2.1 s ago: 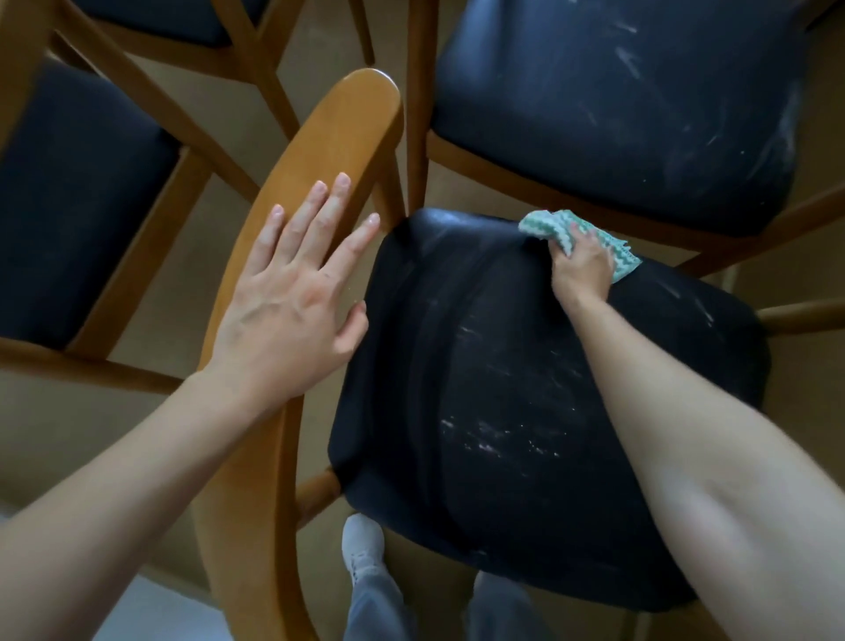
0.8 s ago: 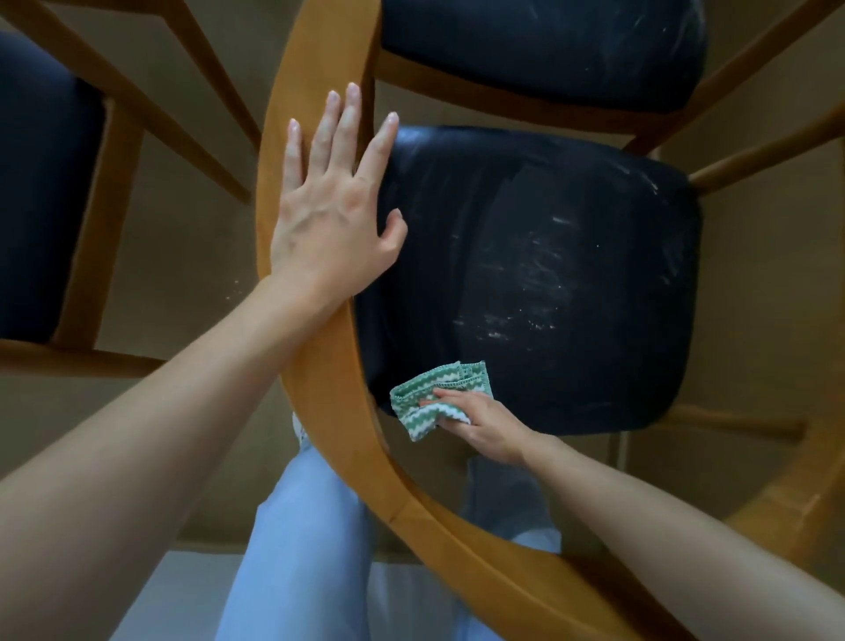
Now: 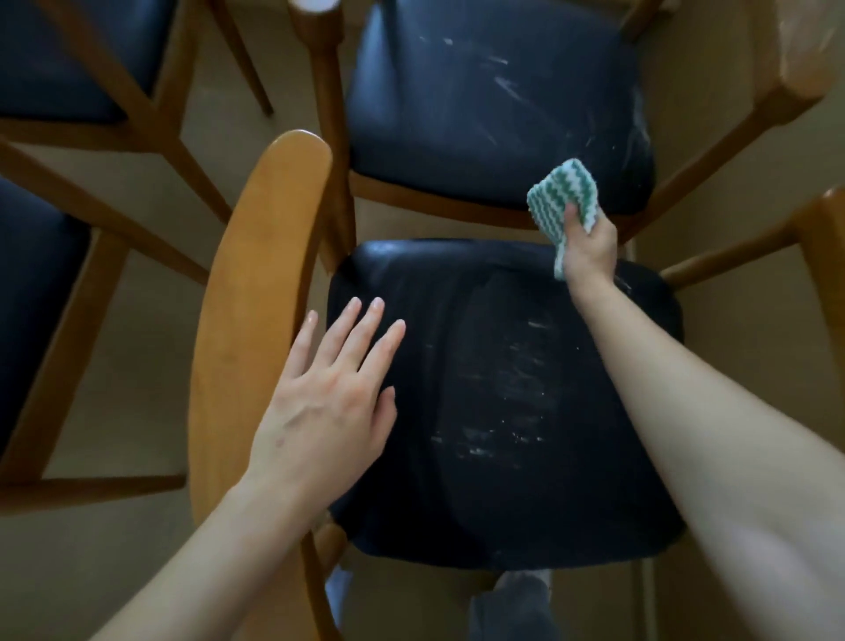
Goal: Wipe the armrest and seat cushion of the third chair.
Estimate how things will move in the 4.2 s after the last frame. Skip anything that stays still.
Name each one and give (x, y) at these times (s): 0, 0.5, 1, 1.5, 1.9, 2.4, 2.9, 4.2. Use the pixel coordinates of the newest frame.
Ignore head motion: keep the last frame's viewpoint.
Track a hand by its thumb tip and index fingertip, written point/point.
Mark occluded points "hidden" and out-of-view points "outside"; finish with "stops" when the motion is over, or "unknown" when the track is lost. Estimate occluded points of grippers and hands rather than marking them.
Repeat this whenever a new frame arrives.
green and white striped cloth: (562, 206) (439, 263) (411, 494) (442, 533) (571, 190) (505, 240) (455, 432) (503, 217)
left hand: (384, 381)/(388, 322) (385, 376)/(370, 297) (366, 383)/(354, 299) (354, 394)/(339, 308) (370, 299)/(362, 219) (383, 309)/(374, 233) (438, 384)/(449, 297) (444, 334)/(431, 260)
right hand: (565, 198)/(563, 198) (420, 279)/(419, 253) (405, 524)/(383, 493) (447, 511)/(435, 518) (572, 180)/(569, 180) (493, 240)/(495, 229) (444, 460)/(432, 422) (495, 224)/(496, 220)

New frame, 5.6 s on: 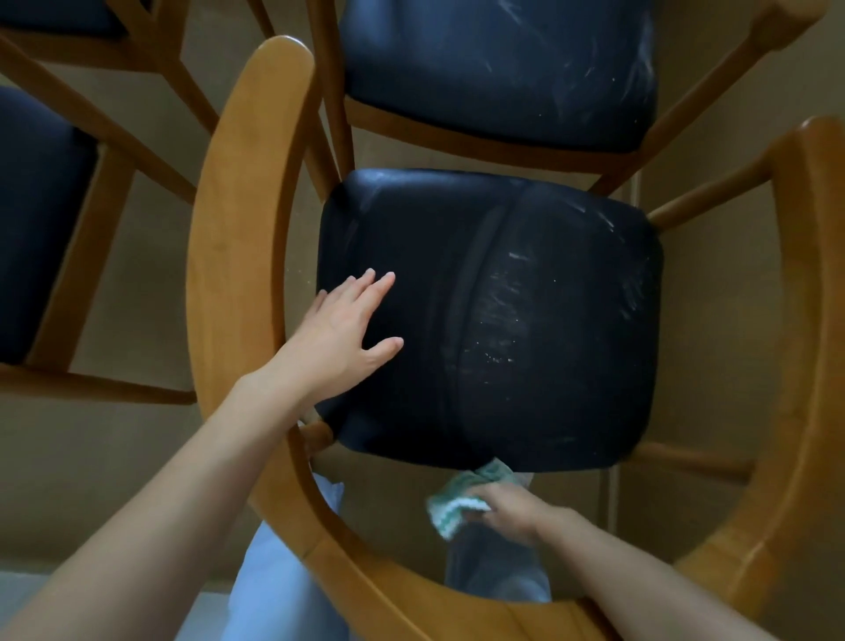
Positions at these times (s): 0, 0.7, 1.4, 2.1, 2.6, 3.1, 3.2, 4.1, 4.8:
green and white striped cloth: (463, 498) (566, 118) (459, 329) (482, 463) (622, 149) (546, 202) (537, 211) (485, 440) (581, 242)
left hand: (402, 334)/(394, 262) (452, 263)/(441, 194) (441, 300)/(429, 234) (445, 323)/(430, 254) (469, 280)/(458, 217) (462, 262)/(453, 206) (459, 261)/(452, 204) (448, 322)/(440, 260) (443, 274)/(429, 212)
right hand: (461, 501)/(449, 490) (559, 122)/(559, 122) (445, 345)/(441, 321) (489, 455)/(478, 460) (620, 141)/(618, 141) (526, 209)/(530, 191) (519, 220)/(521, 204) (480, 457)/(471, 434) (596, 226)/(586, 228)

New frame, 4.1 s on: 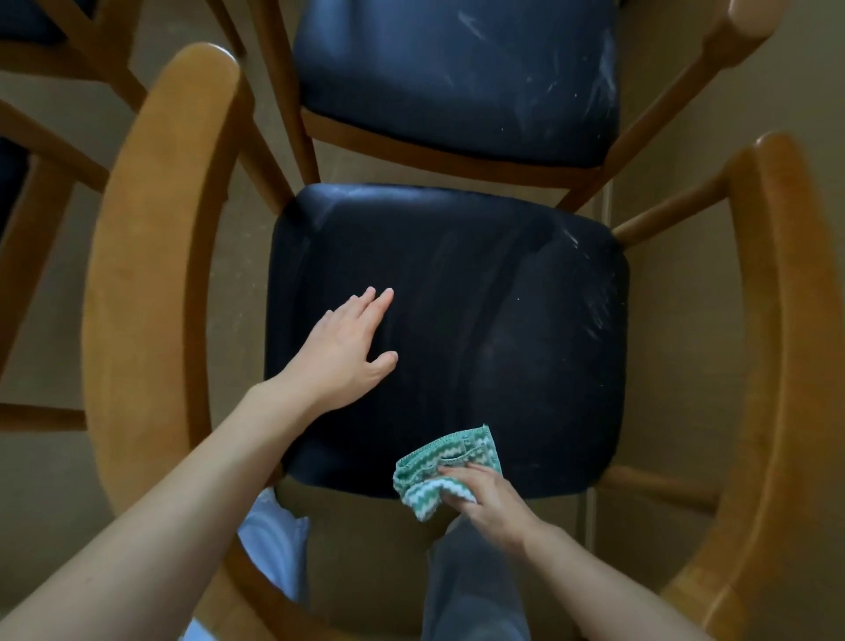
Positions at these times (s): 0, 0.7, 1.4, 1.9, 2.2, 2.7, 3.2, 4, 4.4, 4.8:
green and white striped cloth: (445, 469) (540, 259) (457, 205) (405, 382) (414, 467) (477, 381) (534, 205) (461, 445) (473, 499) (509, 410)
left hand: (396, 347)/(389, 280) (392, 295)/(378, 229) (396, 274)/(382, 219) (389, 282)/(367, 238) (379, 302)/(356, 254) (413, 319)/(395, 271) (449, 290)/(435, 243) (453, 322)/(435, 272) (449, 322)/(434, 274) (455, 316)/(441, 266)
right hand: (438, 489)/(432, 463) (555, 243)/(545, 245) (440, 217)/(445, 209) (393, 408)/(384, 387) (416, 486)/(397, 465) (482, 364)/(482, 370) (523, 205)/(529, 192) (448, 467)/(435, 445) (475, 510)/(461, 500) (513, 388)/(505, 401)

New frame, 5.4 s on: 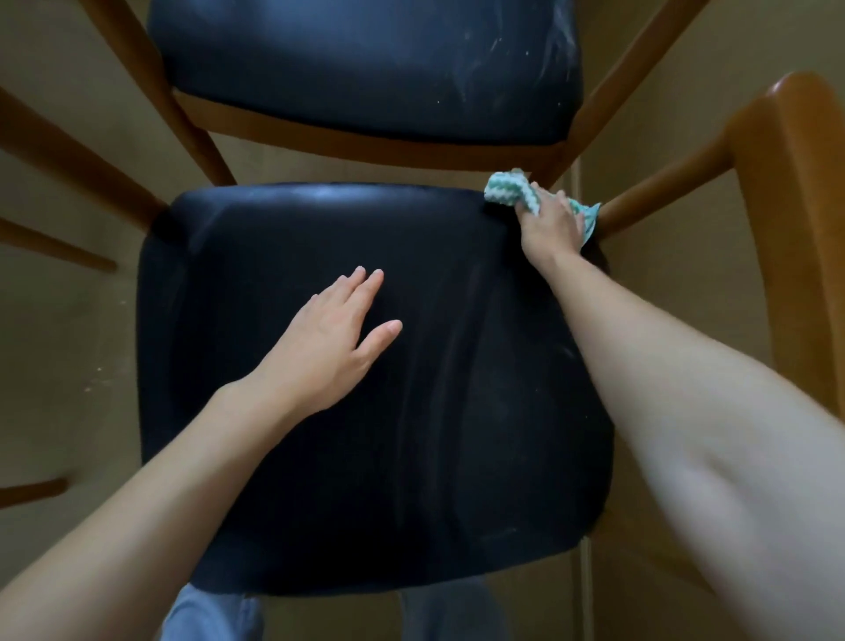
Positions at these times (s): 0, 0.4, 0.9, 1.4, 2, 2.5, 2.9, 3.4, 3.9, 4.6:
green and white striped cloth: (531, 200) (474, 259) (403, 539) (446, 608) (548, 210) (515, 292) (461, 497) (485, 591) (641, 212) (533, 299)
left hand: (395, 318)/(379, 261) (389, 347)/(370, 284) (379, 437)/(358, 352) (402, 404)/(383, 321) (467, 329)/(450, 268) (462, 334)/(438, 276) (459, 361)/(432, 298) (459, 385)/(436, 321) (466, 342)/(446, 282) (445, 350)/(427, 288)
right hand: (521, 199)/(533, 183) (462, 282)/(470, 248) (421, 581)/(373, 553) (456, 582)/(450, 584) (537, 214)/(540, 191) (514, 308)/(502, 299) (469, 500)/(459, 519) (491, 584)/(500, 594) (659, 199)/(638, 199) (522, 320)/(532, 281)

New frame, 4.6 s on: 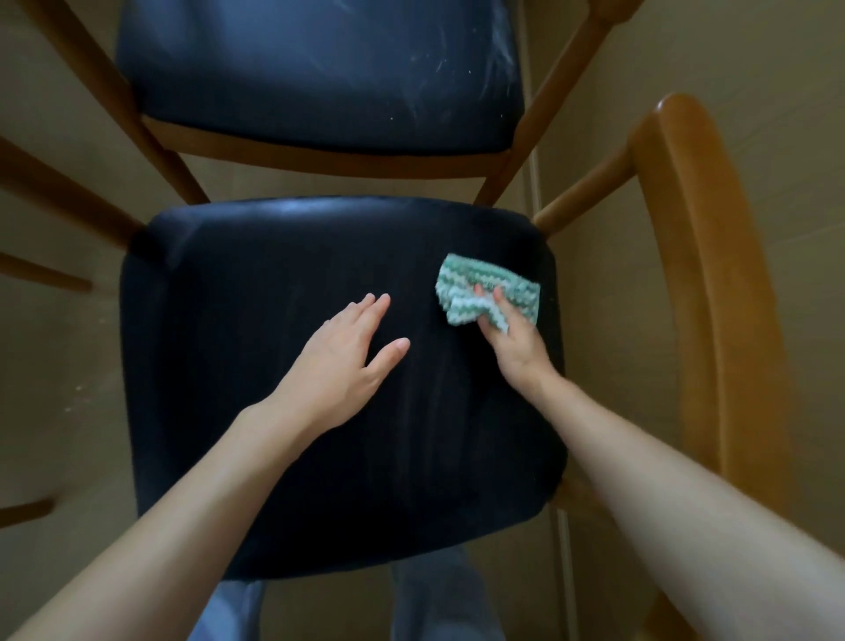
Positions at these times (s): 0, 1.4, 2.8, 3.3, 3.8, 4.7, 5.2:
green and white striped cloth: (486, 292) (527, 237) (466, 560) (574, 243) (521, 238) (535, 485) (465, 550)
left hand: (405, 339)/(388, 287) (440, 314)/(428, 261) (484, 428)/(471, 357) (433, 335)/(421, 282) (415, 372)/(402, 322) (461, 440)/(449, 374) (437, 420)/(424, 359)
right hand: (477, 311)/(484, 276) (525, 254)/(533, 227) (462, 539)/(469, 540) (575, 232)/(568, 232) (528, 246)/(527, 251) (529, 497)/(516, 515) (456, 519)/(461, 542)

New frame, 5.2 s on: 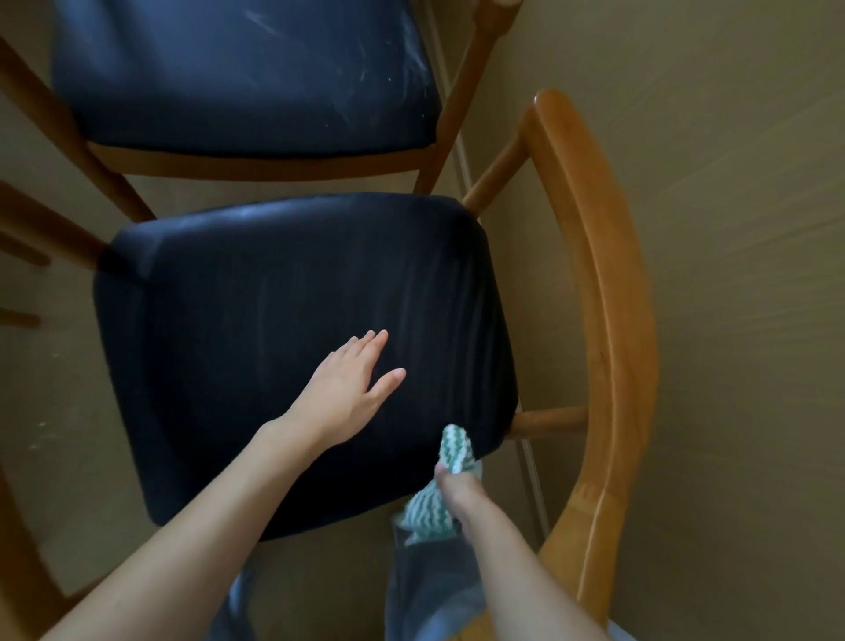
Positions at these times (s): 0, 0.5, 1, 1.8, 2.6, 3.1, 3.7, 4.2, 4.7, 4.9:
green and white striped cloth: (444, 486) (504, 269) (464, 226) (445, 219) (479, 412) (439, 471) (405, 172) (411, 247) (431, 412) (440, 434)
left hand: (400, 367)/(384, 323) (390, 349)/(372, 310) (366, 347)/(349, 308) (360, 336)/(343, 299) (413, 338)/(397, 298) (395, 334)/(377, 296) (336, 306)/(316, 272) (340, 309)/(320, 276) (362, 320)/(343, 284) (349, 318)/(329, 277)
right hand: (432, 461)/(440, 483) (508, 256)/(510, 267) (479, 226)/(466, 197) (446, 227)/(450, 217) (480, 430)/(481, 436) (428, 461)/(432, 474) (419, 196)/(415, 169) (413, 269)/(407, 236) (452, 431)/(419, 417) (466, 444)/(431, 422)

